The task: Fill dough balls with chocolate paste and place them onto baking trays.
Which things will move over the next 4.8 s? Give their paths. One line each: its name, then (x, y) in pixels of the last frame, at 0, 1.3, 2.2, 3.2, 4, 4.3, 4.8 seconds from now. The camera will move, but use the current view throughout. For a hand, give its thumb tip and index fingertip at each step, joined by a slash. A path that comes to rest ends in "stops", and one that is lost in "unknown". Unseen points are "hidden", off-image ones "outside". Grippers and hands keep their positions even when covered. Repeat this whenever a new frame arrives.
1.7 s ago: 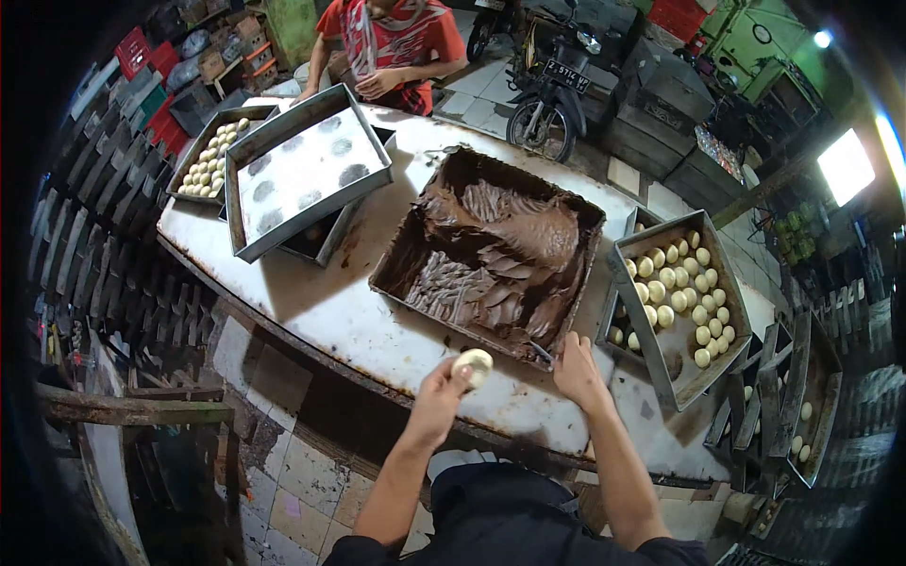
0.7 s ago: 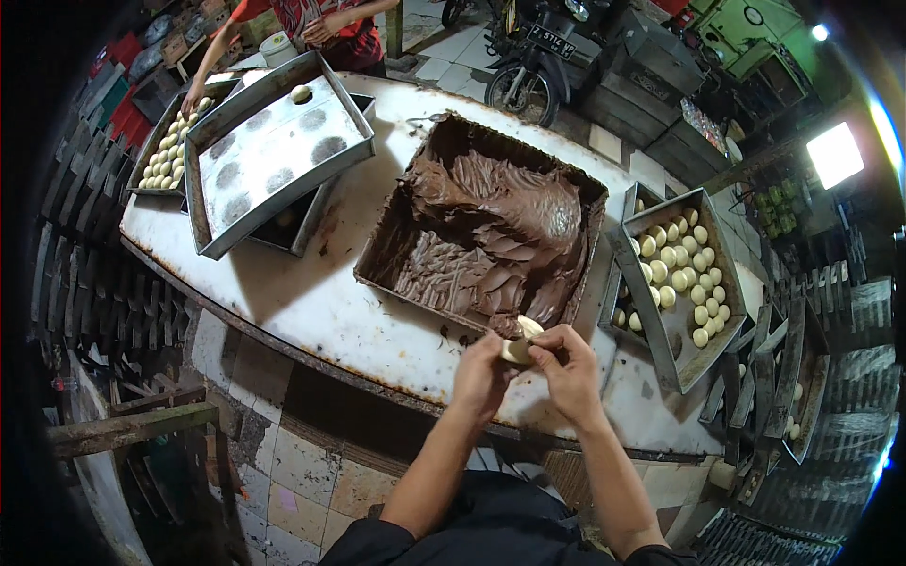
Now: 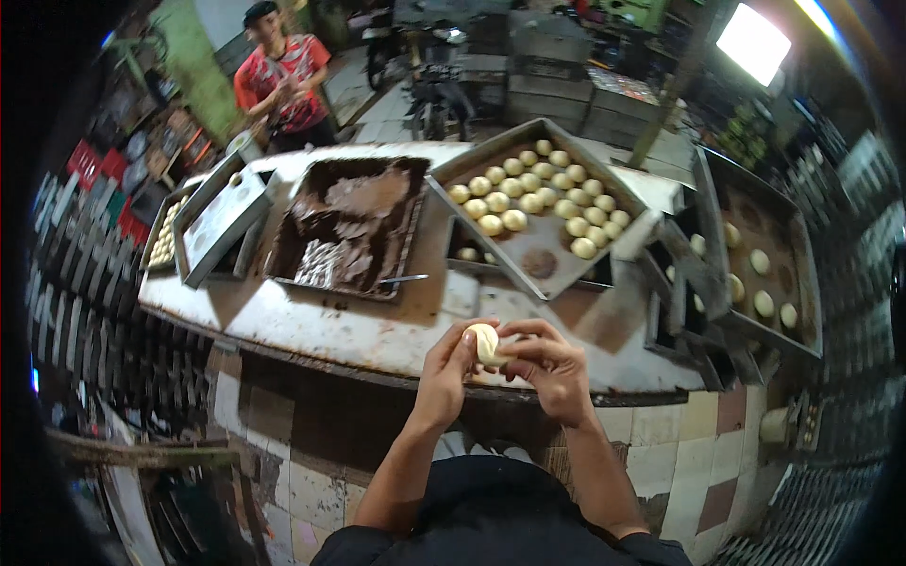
pale dough ball: (484, 344) (524, 354) (785, 279) stops
pale dough ball: (583, 248) (583, 248) (573, 254) (256, 314) (332, 276) (362, 302) (644, 405)
metal spreading knife: (402, 279) (402, 279) hidden hidden (354, 282) hidden hidden
left hand: (470, 336)/(488, 325) (518, 317)/(524, 328) (578, 252)/(559, 244) (260, 313)/(257, 302) (309, 277)/(329, 269) (365, 311)/(369, 292) (646, 411)/(649, 378)
right hand: (508, 367)/(501, 346) (513, 328)/(521, 302) (764, 292)/(765, 282) (393, 279)/(392, 273) (363, 282)/(362, 278) (385, 305)/(384, 285) (651, 426)/(670, 405)

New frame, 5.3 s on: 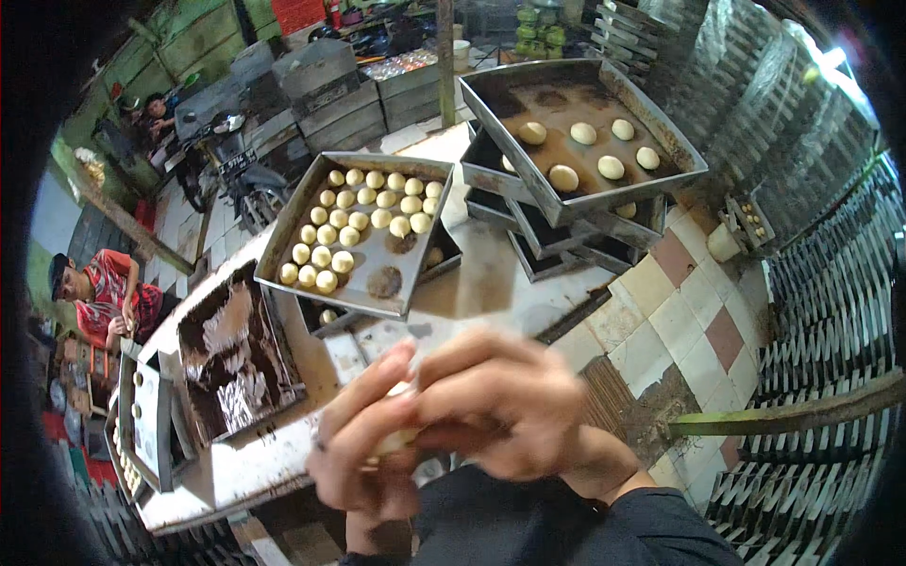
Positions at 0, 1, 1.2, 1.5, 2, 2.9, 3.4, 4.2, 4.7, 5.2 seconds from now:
pale dough ball: (396, 417) (527, 87) (506, 107) stops
pale dough ball: (399, 226) (399, 226) (392, 230) (417, 261) (276, 473) (243, 424) (335, 419) (462, 330) (405, 297) (553, 94)
left hand: (388, 449)/(394, 384) (534, 202)/(515, 149) (417, 235)/(412, 215) (411, 262)/(405, 267) (265, 472)/(270, 462) (222, 433)/(234, 415) (331, 423)/(324, 401) (462, 344)/(458, 311) (404, 300)/(411, 306) (576, 162)/(554, 111)
right hand: (422, 435)/(415, 403) (528, 108)/(520, 87) (510, 98)/(493, 73) (399, 235)/(385, 233) (293, 376)/(286, 370) (258, 405)/(256, 405) (339, 416)/(320, 410) (464, 339)/(461, 322) (395, 301)/(393, 283) (563, 103)/(554, 73)

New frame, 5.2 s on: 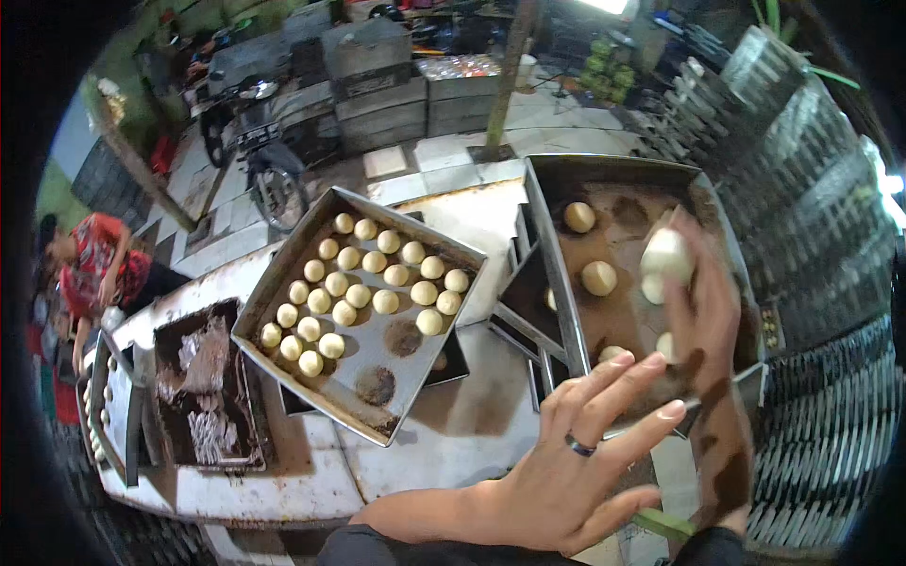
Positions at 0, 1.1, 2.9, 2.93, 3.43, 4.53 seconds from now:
pale dough ball: (665, 259) (647, 223) stops
pale dough ball: (331, 344) (247, 533) outside outside outside (607, 555)
left hand: (651, 474)/(671, 399) (267, 532)/(267, 521) outside outside outside (473, 522)/(461, 471)
right hand: (671, 275)/(680, 225) (283, 428)/(278, 419) outside outside outside (615, 535)/(608, 480)

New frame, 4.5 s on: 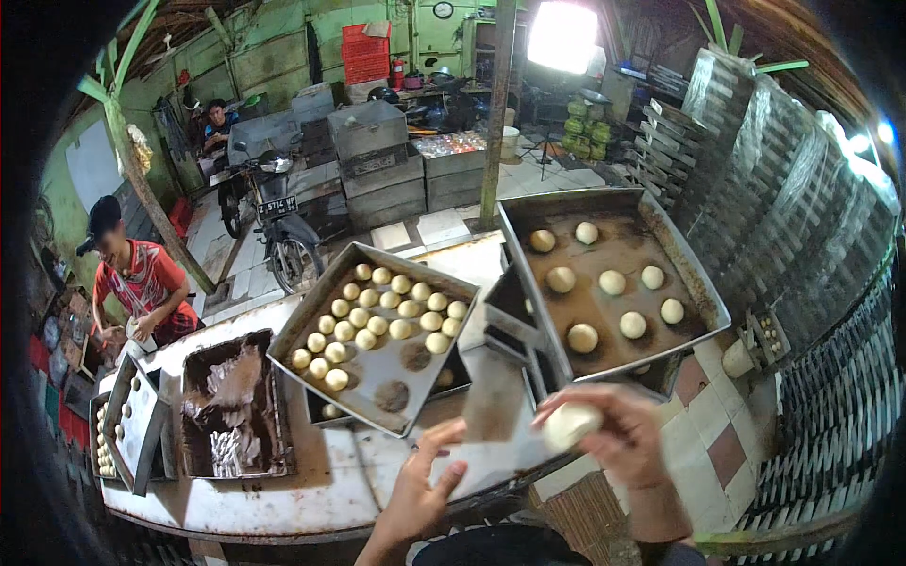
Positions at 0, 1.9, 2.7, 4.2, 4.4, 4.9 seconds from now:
pale dough ball: (571, 426) hidden (724, 375) hidden hidden hidden
pale dough ball: (337, 379) (337, 379) (337, 379) (317, 366) (387, 410) (520, 549)
stained metal baking tray: hidden hidden (842, 501) (622, 254) stops
left hand: (468, 466)/(455, 425) outside outside (345, 380)/(340, 384) (386, 413)/(396, 403) (502, 533)/(510, 532)

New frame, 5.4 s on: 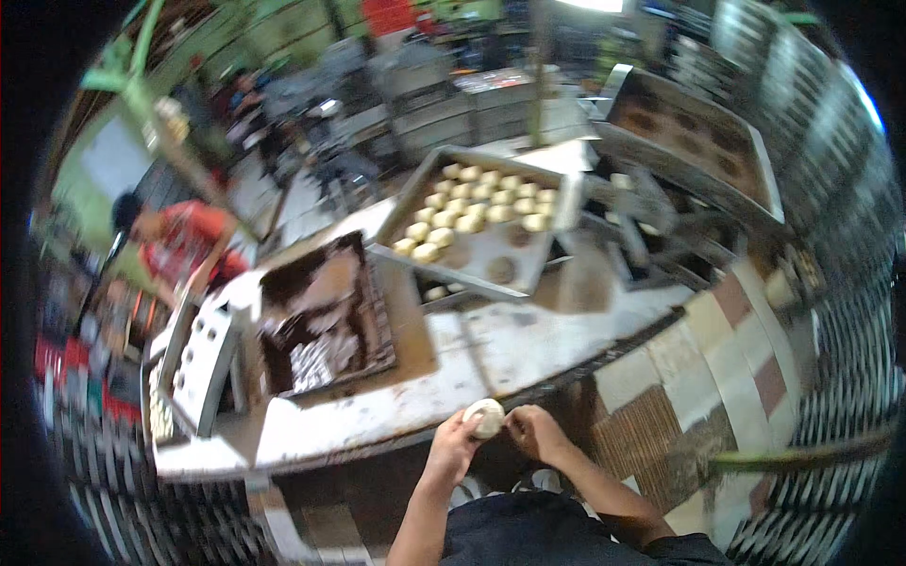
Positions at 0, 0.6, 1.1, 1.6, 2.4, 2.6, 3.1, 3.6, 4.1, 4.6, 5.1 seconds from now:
pale dough ball: (484, 417) (286, 432) (347, 406) (328, 389) (447, 475) (519, 474) (700, 368) (685, 306) (698, 137) (679, 157) (679, 157)
pale dough ball: (534, 222) (534, 222) (534, 222) (534, 222) (534, 222) (534, 222) (534, 222) (534, 222) (540, 223) (504, 242) (405, 397)
left hand: (475, 414)/(486, 407) (294, 426)/(303, 430) (356, 399)/(368, 401) (317, 395)/(326, 379) (458, 463)/(443, 450) (519, 471)/(513, 452) (689, 366)/(684, 360) (686, 311)/(676, 313) (579, 227)/(567, 213) (511, 225)/(511, 230) (388, 387)/(393, 380)
right hand: (511, 423)/(508, 419) (385, 345)/(382, 340) (389, 351)/(391, 350) (388, 338)/(385, 339) (470, 470)/(464, 457) (530, 471)/(526, 459) (701, 381)/(702, 369) (689, 306)/(672, 275) (700, 148)/(702, 135) (629, 251)/(626, 253) (404, 320)/(399, 316)

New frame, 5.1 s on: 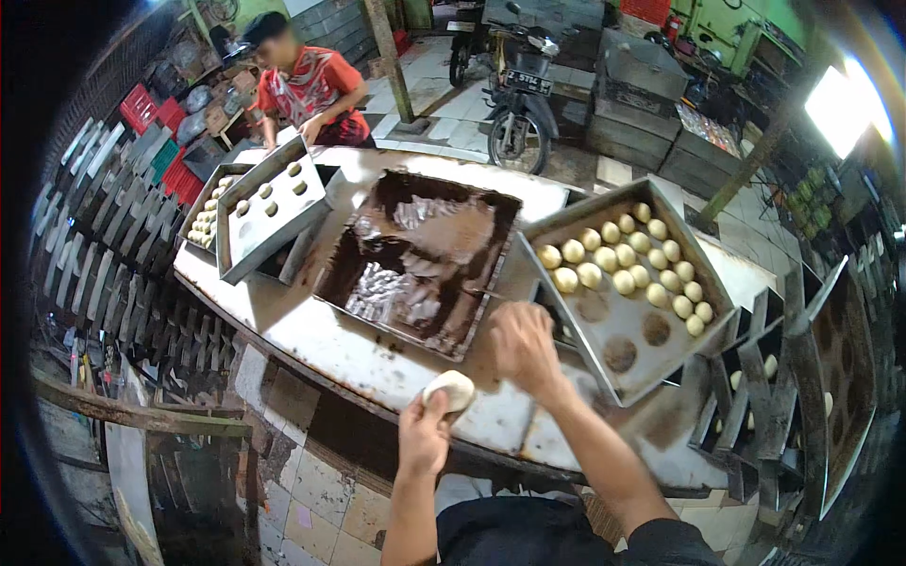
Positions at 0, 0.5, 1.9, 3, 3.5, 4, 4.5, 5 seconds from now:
pale dough ball: (449, 392) (380, 344) (614, 446) (655, 469) (841, 464) (845, 427) hidden hidden
pale dough ball: (657, 294) (657, 294) (657, 294) (657, 294) (657, 294) (653, 295) (396, 324) (372, 334)
metal spreading knife: (488, 294) (489, 275) hidden hidden hidden (495, 276) (495, 276) (486, 280)
left hand: (443, 391)/(452, 383) (374, 337)/(380, 330) (623, 459)/(620, 438) (671, 458)/(662, 463) (785, 504)/(818, 464) (654, 302)/(646, 296) (401, 328)/(409, 309) (378, 330)/(386, 330)
right hand: (506, 336)/(505, 327) (504, 295)/(502, 281) (629, 464)/(637, 442) (660, 468)/(672, 454) (830, 470)/(843, 456) (771, 437)/(756, 436) (524, 295)/(520, 282) (504, 293)/(498, 282)

